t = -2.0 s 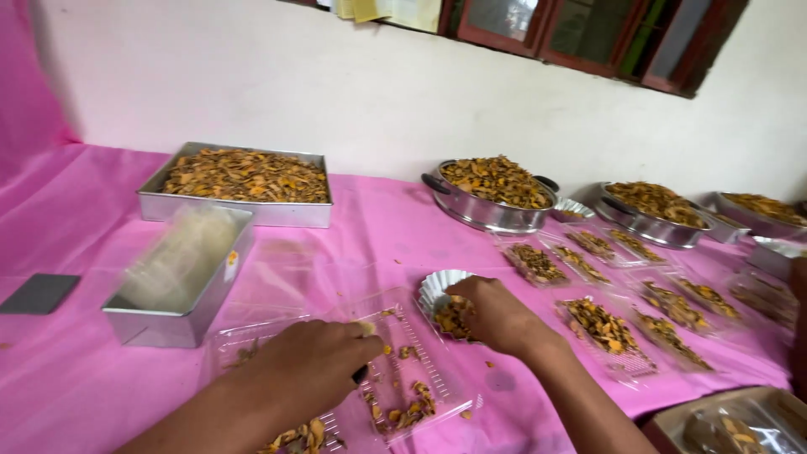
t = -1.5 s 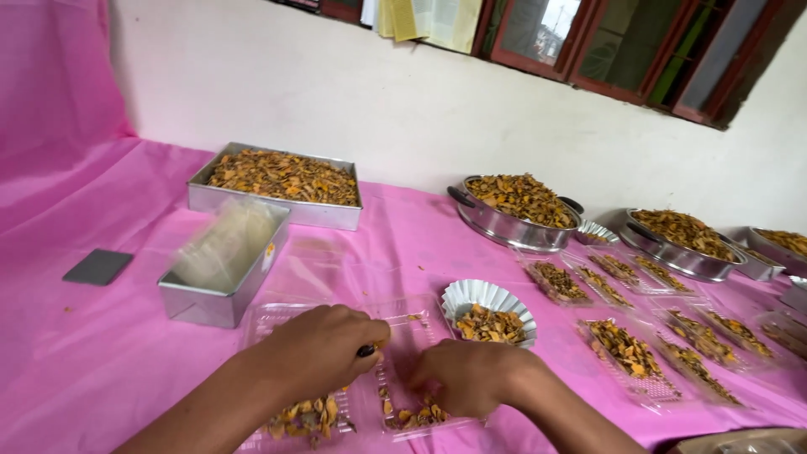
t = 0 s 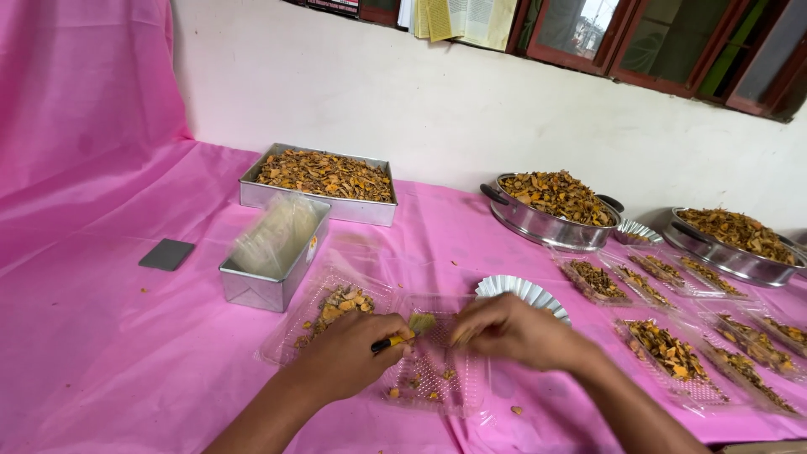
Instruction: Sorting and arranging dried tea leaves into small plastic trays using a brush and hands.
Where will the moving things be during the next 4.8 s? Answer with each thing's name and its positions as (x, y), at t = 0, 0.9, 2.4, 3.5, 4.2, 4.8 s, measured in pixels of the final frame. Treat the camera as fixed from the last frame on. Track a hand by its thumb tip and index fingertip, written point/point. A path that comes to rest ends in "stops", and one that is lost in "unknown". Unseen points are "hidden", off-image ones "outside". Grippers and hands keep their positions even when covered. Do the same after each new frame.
yellow and black handled brush: (401, 335) (418, 322) (442, 289) (455, 310) (428, 306) (453, 303)
open clear plastic clamshell tray: (376, 343) (386, 349) (382, 359) (379, 365) stops
left hand: (402, 347)/(405, 349) (423, 320)/(421, 327) (431, 300)/(420, 308) (447, 314)/(439, 316) (424, 309)/(424, 317) (454, 307)/(443, 299)
right hand: (465, 347)/(445, 353) (480, 322)/(441, 319) (483, 324)/(478, 324) (481, 328)/(479, 330) (484, 329)/(478, 327) (484, 334)/(478, 333)

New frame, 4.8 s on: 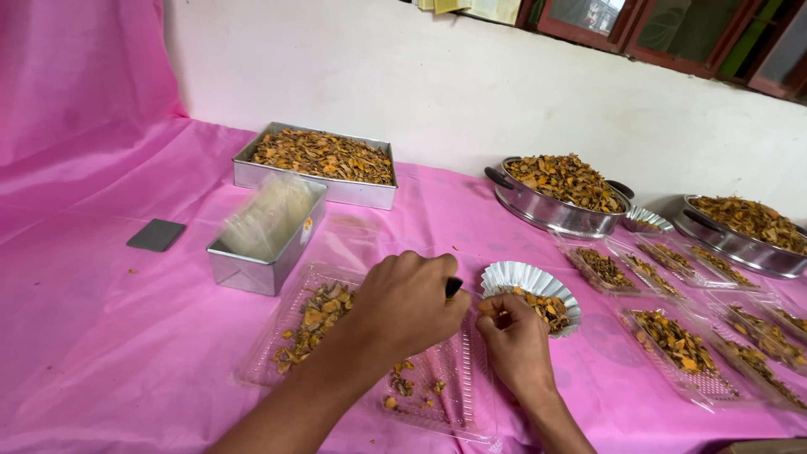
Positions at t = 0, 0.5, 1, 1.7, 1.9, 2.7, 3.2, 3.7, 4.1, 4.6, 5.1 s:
yellow and black handled brush: (451, 289) (443, 335) (405, 306) (389, 287) (387, 290) (384, 325) (377, 321) (372, 320) (368, 302) (371, 316) (367, 314)
fluted metal bowl of dried leaves: (531, 298) (531, 298) (531, 298) (531, 298) (531, 298) (531, 298) (531, 298) (518, 299) (529, 298) (517, 302) (546, 265)
open clear plastic clamshell tray: (371, 349) (368, 347) (372, 350) (360, 353) (355, 347) (359, 344) (376, 346) (376, 346) (376, 346) (373, 349) (375, 330)
left hand: (452, 293)/(441, 284) (469, 318)/(437, 336) (418, 296)/(387, 318) (392, 294)/(372, 303) (395, 294)/(370, 306) (395, 324)/(369, 333) (387, 322)/(367, 335) (385, 319)/(360, 330) (358, 340)/(375, 317) (403, 420)/(384, 318) (398, 407)/(392, 394)
right hand: (484, 322)/(477, 320) (486, 320)/(477, 316) (490, 318)/(484, 316) (394, 409)/(382, 369) (373, 398)/(377, 363) (379, 388)/(395, 393) (457, 317)/(452, 315) (520, 286)/(541, 317) (550, 335)/(542, 340) (545, 356)/(527, 330) (577, 321)/(573, 313)

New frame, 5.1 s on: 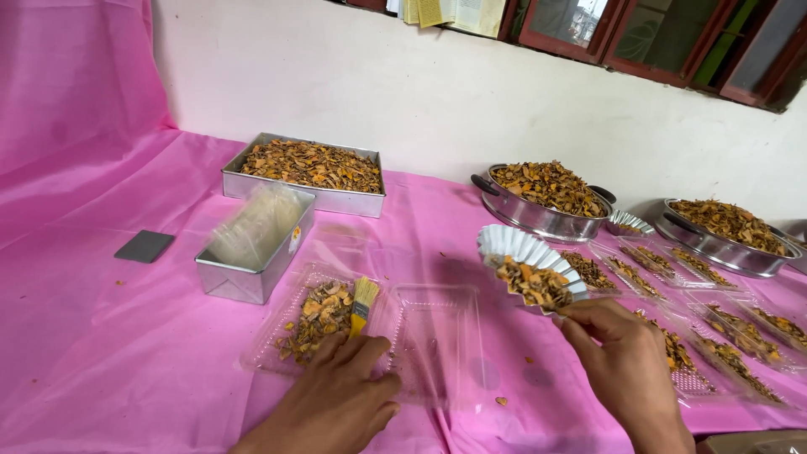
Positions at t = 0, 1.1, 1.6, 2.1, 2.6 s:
fluted metal bowl of dried leaves: (530, 269) (435, 342) stops
left hand: (389, 411)/(383, 399) (295, 221)/(261, 205) (361, 269)/(349, 264) stops
right hand: (560, 322)/(556, 314) (597, 424)/(579, 364) (541, 376)/(530, 357) (530, 385)/(518, 387) (504, 400)/(503, 408)

